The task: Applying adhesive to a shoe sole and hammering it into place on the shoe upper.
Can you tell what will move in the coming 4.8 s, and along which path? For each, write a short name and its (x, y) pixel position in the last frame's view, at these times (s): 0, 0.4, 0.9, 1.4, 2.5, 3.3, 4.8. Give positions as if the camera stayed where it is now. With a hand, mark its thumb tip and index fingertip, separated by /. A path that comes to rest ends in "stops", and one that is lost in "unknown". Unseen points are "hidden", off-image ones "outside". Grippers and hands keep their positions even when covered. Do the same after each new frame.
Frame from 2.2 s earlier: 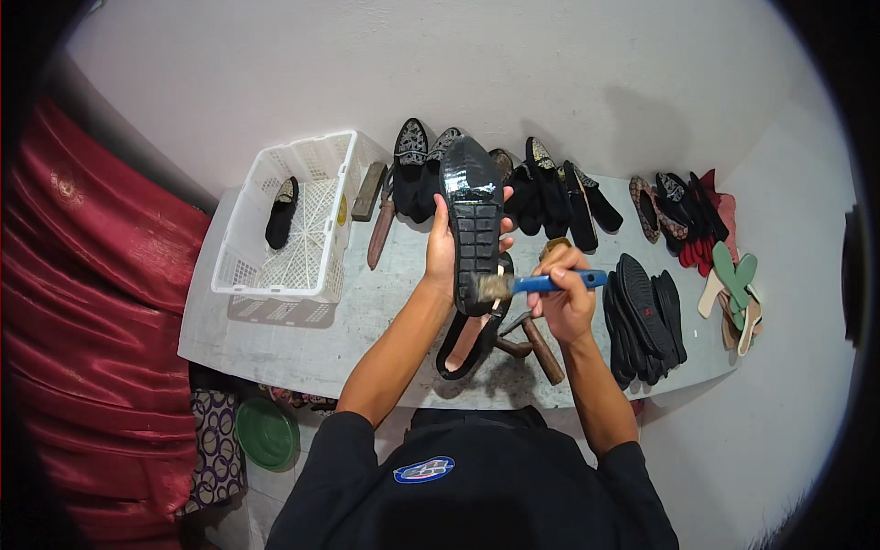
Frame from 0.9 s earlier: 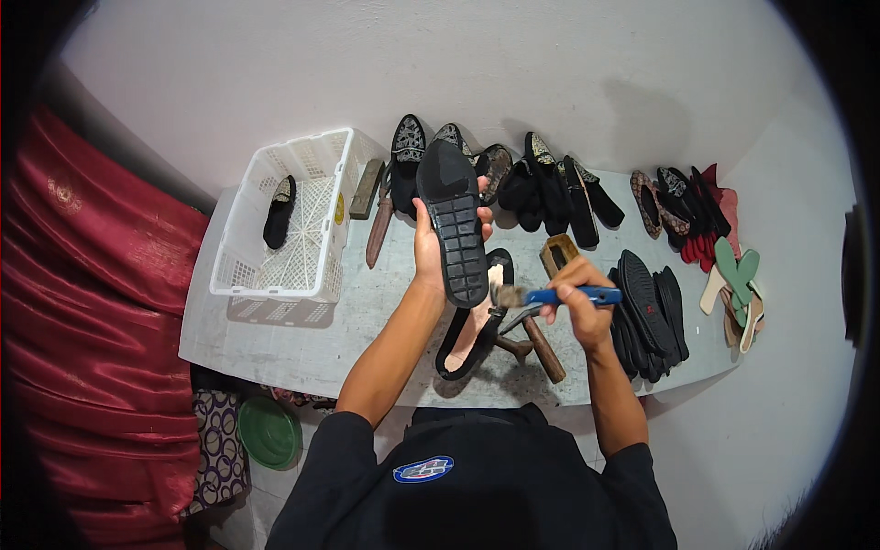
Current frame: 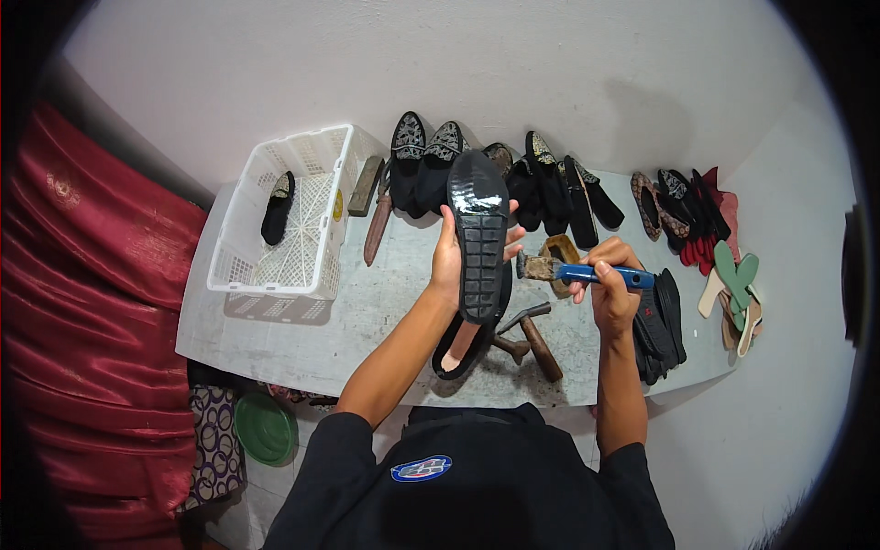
black rubber shoe sole: (480, 235) (500, 244) (506, 259) (505, 253) (498, 260) (489, 252) (486, 248)
blue-handled glue brush: (584, 274) (586, 258) (591, 267) (588, 276) (562, 307) (555, 312) (570, 302)
left hand: (439, 205)/(502, 197) (469, 214)/(531, 219) (475, 227)/(526, 236) (474, 221)/(528, 227) (466, 225)/(524, 230) (451, 217)/(513, 218) (449, 213)/(509, 216)
right hand: (603, 262)/(595, 267) (602, 255)/(596, 260) (607, 260)/(601, 266) (600, 269)/(593, 275) (577, 292)/(573, 299) (571, 298)/(567, 306) (577, 295)/(573, 302)

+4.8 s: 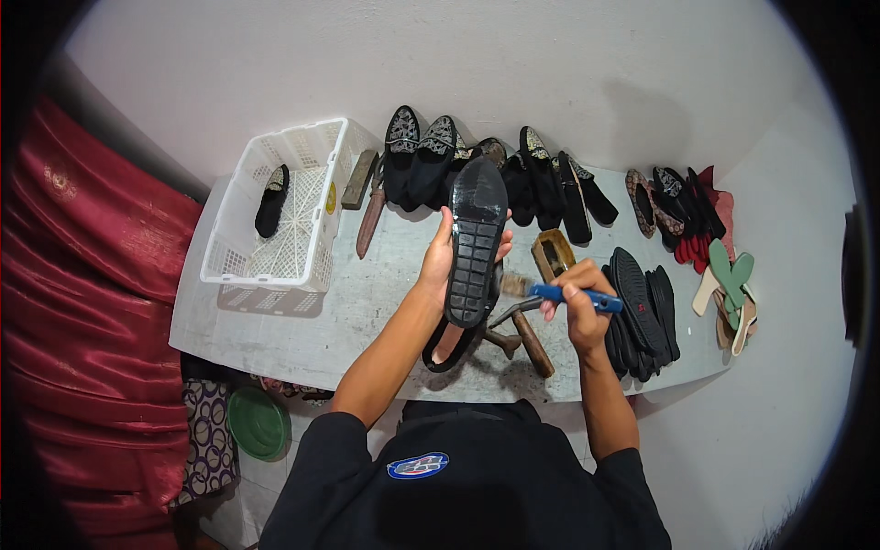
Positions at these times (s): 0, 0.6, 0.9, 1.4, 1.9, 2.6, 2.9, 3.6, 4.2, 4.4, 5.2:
black rubber shoe sole: (476, 241) (479, 241) (480, 242) (464, 234) (457, 226) (484, 260) (485, 257) (497, 263) (501, 267) (492, 263) (495, 270)
blue-handled glue brush: (560, 294) (548, 296) (569, 277) (552, 294) (528, 316) (569, 242) (573, 256) (587, 251) (599, 226) (571, 241) (572, 230)
left hand: (439, 205)/(499, 209) (446, 209)/(506, 214) (445, 206)/(507, 210) (427, 203)/(490, 201) (418, 202)/(476, 193) (442, 221)/(514, 227) (442, 214)/(510, 207) (463, 216)/(522, 216) (472, 221)/(529, 228) (464, 219)/(519, 222) (467, 223)/(521, 235)
right hand: (567, 287)/(562, 294) (552, 289)/(550, 296) (577, 271)/(571, 278) (564, 288)/(559, 295) (540, 302)/(537, 312) (586, 235)/(578, 241) (585, 248)/(577, 254) (599, 243)/(592, 247) (617, 219)/(609, 224) (584, 236)/(579, 242) (585, 226)/(580, 234)

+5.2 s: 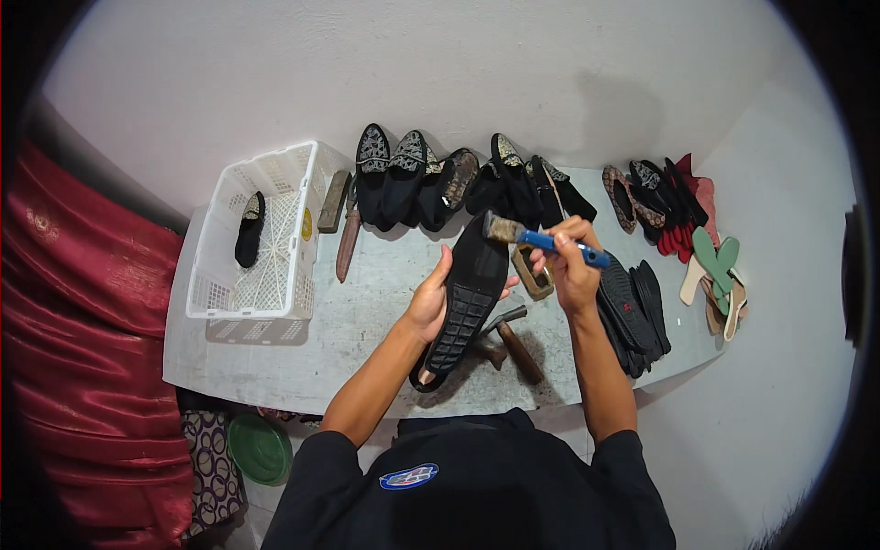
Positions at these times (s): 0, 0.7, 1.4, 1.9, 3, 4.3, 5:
blue-handled glue brush: (547, 243) (558, 238) (555, 245) (565, 261) (573, 231) (559, 243) (577, 243)
right hand: (560, 239)/(556, 247) (572, 233)/(567, 241) (571, 242)/(568, 247) (580, 246)/(577, 257) (588, 228)/(583, 233) (575, 230)/(569, 236) (597, 233)/(589, 238)

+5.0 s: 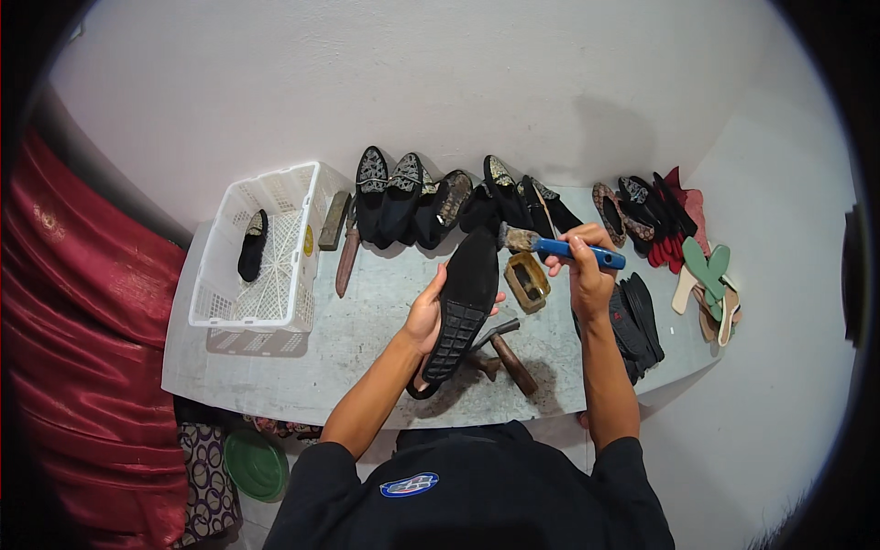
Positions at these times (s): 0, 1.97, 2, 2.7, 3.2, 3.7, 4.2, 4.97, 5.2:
black rubber shoe sole: (465, 302) (441, 326) (440, 324) (436, 325) (443, 325) (447, 323) (450, 321) (446, 327) (459, 320)
blue-handled glue brush: (561, 249) (547, 294) (545, 297) (516, 301) (526, 293) (524, 273) (517, 267) (485, 312) (509, 272)
left hand: (439, 262)/(486, 263) (427, 275)/(466, 271) (427, 276)/(466, 271) (422, 275)/(459, 271) (427, 276)/(469, 281) (426, 274)/(474, 282) (428, 275)/(475, 280) (426, 279)/(469, 284) (437, 275)/(484, 279)
right hand: (579, 239)/(572, 243) (563, 276)/(559, 284) (564, 278)/(560, 286) (532, 286)/(529, 292) (537, 279)/(535, 287) (537, 262)/(531, 267) (532, 257)/(528, 264) (503, 292)/(500, 298) (520, 264)/(514, 270)

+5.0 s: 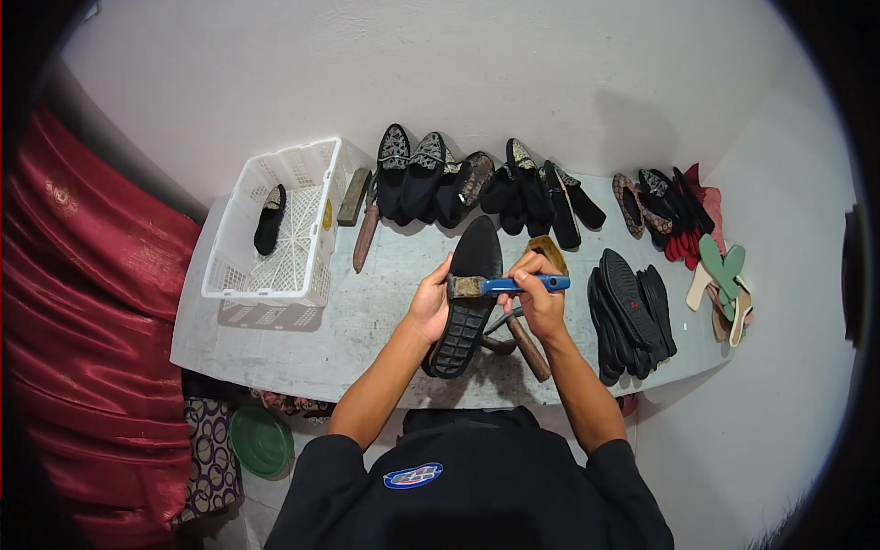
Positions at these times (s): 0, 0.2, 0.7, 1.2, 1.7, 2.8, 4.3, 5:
blue-handled glue brush: (509, 286) (533, 248) (544, 259) (581, 264) (568, 273) stops
left hand: (448, 253)/(492, 260) (459, 250)/(506, 257) (459, 258)/(503, 264) (438, 251)/(484, 251) (453, 253)/(493, 255) (450, 249)/(488, 248) (443, 364)/(425, 364) (459, 373)/(456, 325)
right hand: (525, 269)/(522, 276) (543, 243)/(537, 248) (554, 252)/(549, 257) (587, 252)/(584, 258) (570, 268)/(569, 266) (487, 234)/(493, 232) (495, 261)/(500, 257) (494, 257)/(498, 252)

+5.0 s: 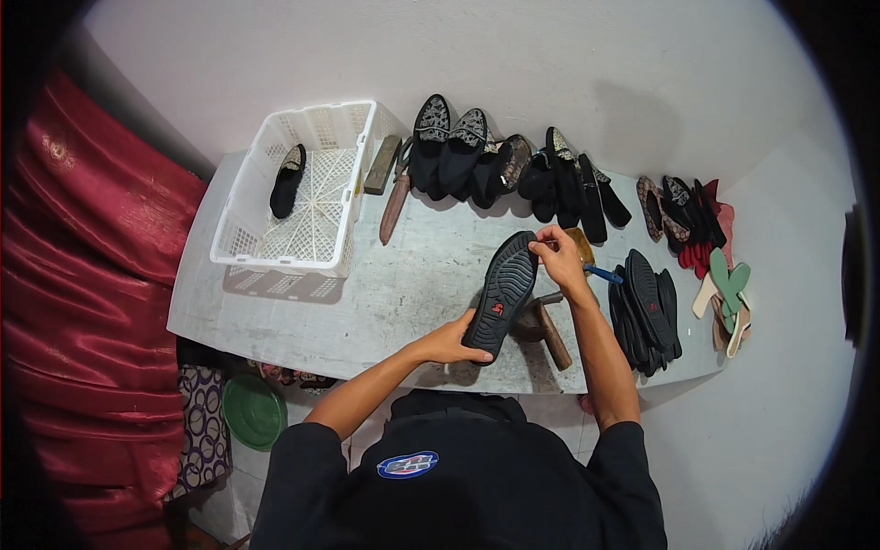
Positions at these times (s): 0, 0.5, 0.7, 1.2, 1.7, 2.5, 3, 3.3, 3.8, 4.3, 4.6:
wooden-handled hammer: (550, 331) (550, 331) (550, 331) (550, 331) (548, 326) (549, 306) (546, 305) (570, 294) (569, 294) (546, 285) (576, 247)
left hand: (491, 359)/(487, 309) (486, 362)/(490, 342) (485, 364)/(490, 344) (489, 334)/(489, 313) (490, 325)/(491, 312) (496, 329)/(500, 325) stops
right hand: (532, 244)/(537, 240) (531, 250)/(525, 236) (529, 252)/(525, 237) (543, 257)/(542, 251) (542, 344)/(553, 328) (543, 318)/(551, 308) (535, 317)/(545, 315) (549, 306)/(557, 309) (548, 300)/(555, 300) (536, 290)/(551, 295) (560, 262)/(570, 269)

